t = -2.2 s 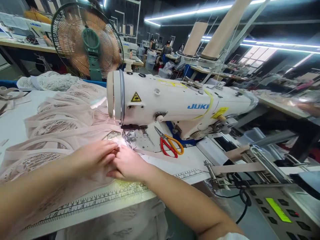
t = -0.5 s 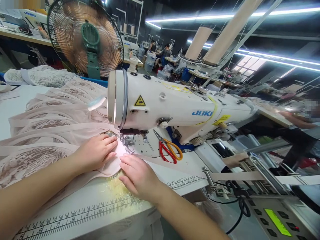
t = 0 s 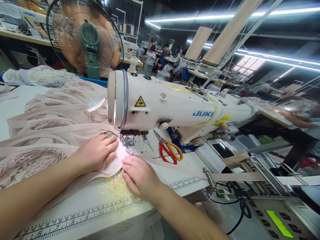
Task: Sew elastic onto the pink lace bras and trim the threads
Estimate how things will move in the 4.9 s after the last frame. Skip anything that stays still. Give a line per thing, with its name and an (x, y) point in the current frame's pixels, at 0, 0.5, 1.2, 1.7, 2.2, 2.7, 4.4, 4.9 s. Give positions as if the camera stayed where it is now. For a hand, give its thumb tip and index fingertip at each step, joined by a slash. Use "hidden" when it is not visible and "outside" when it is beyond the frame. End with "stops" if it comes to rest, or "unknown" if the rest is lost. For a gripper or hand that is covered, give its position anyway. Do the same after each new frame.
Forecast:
pink lace bra: (47, 160) (48, 158) (53, 150) (48, 144) (44, 139) (39, 138) (60, 123) (60, 123)
pink lace bra: (127, 235) (127, 235) (127, 235) (127, 235) (127, 235) (127, 235) outside (25, 173)
left hand: (115, 152)/(117, 144) (114, 152)/(116, 148) (106, 152)/(118, 151) unknown
right hand: (124, 173)/(120, 170) (121, 177)/(117, 167) (116, 178)/(117, 161) (116, 179)/(116, 163) outside (137, 219)/(134, 218) unknown

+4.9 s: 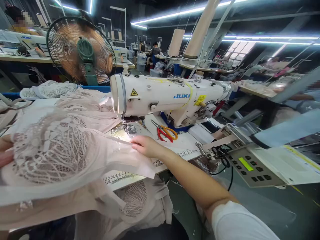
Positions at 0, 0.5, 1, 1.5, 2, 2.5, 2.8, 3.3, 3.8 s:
pink lace bra: (62, 157) (57, 152) (59, 150) (61, 148) (62, 145) (65, 145) (66, 146) (65, 143) (65, 138)
right hand: (133, 146)/(131, 148) (125, 142)/(123, 146) (136, 162)/(131, 157) (135, 164)/(130, 160) (133, 165)/(128, 160) (129, 159)/(125, 154) (125, 158)/(124, 155) stops

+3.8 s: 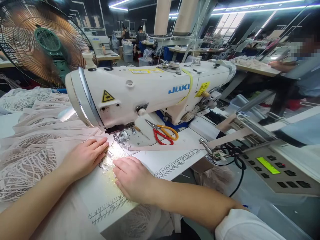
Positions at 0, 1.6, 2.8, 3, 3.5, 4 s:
pink lace bra: (33, 170) (19, 207) (36, 192) (33, 191) (34, 191) (34, 189)
left hand: (105, 153)/(109, 144) (58, 142)/(57, 149) (107, 146)/(110, 146) (108, 156)/(113, 148) (112, 155)/(113, 151) (113, 152)/(114, 145)
right hand: (116, 181)/(115, 174) (136, 165)/(134, 169) (105, 188)/(105, 173) (112, 192)/(108, 172) (124, 198)/(120, 178) (124, 189)/(122, 170)

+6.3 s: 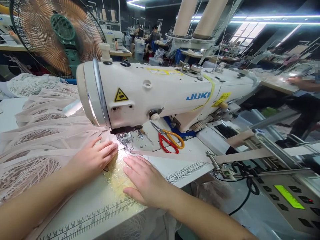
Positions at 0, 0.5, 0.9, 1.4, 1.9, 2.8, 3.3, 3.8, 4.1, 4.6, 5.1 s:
pink lace bra: (38, 172) (36, 170) (40, 155) (43, 144) (43, 146) (34, 138) stops
pink lace bra: (133, 221) (133, 221) (133, 221) (133, 221) (133, 221) (159, 197) (52, 175) (37, 171) (38, 169) (36, 169) (36, 164)
left hand: (109, 155)/(120, 155) (107, 151)/(114, 147) unknown
right hand: (122, 192)/(123, 170) (122, 191)/(124, 170) (125, 190)/(124, 175) (152, 230)/(145, 213) (144, 203)/(143, 201) unknown

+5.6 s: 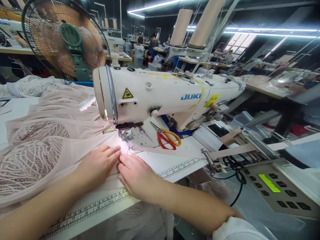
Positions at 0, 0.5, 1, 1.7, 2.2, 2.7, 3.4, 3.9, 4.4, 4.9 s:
pink lace bra: (35, 165) (35, 164) (39, 161) (37, 161) (30, 163) (26, 198) (54, 173) (39, 183) (41, 190) (43, 181)
left hand: (113, 159)/(121, 156) (114, 152)/(120, 150) (110, 150)/(117, 149) (107, 141)/(110, 139) unknown
right hand: (118, 176)/(118, 168) (111, 210)/(109, 189) (112, 209)/(110, 187) (110, 209)/(110, 190) (117, 181)/(114, 186) (128, 157)/(126, 155) (102, 190)/(104, 166) (107, 176)/(108, 161) (124, 182)/(119, 171) (123, 179)/(120, 166)

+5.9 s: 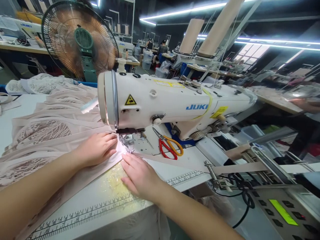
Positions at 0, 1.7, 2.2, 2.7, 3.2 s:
pink lace bra: (42, 170) hidden (53, 134) (48, 137) (47, 138)
right hand: (121, 179)/(119, 164) (120, 177)/(119, 161) outside (139, 207)/(136, 201) (138, 203)/(135, 192)

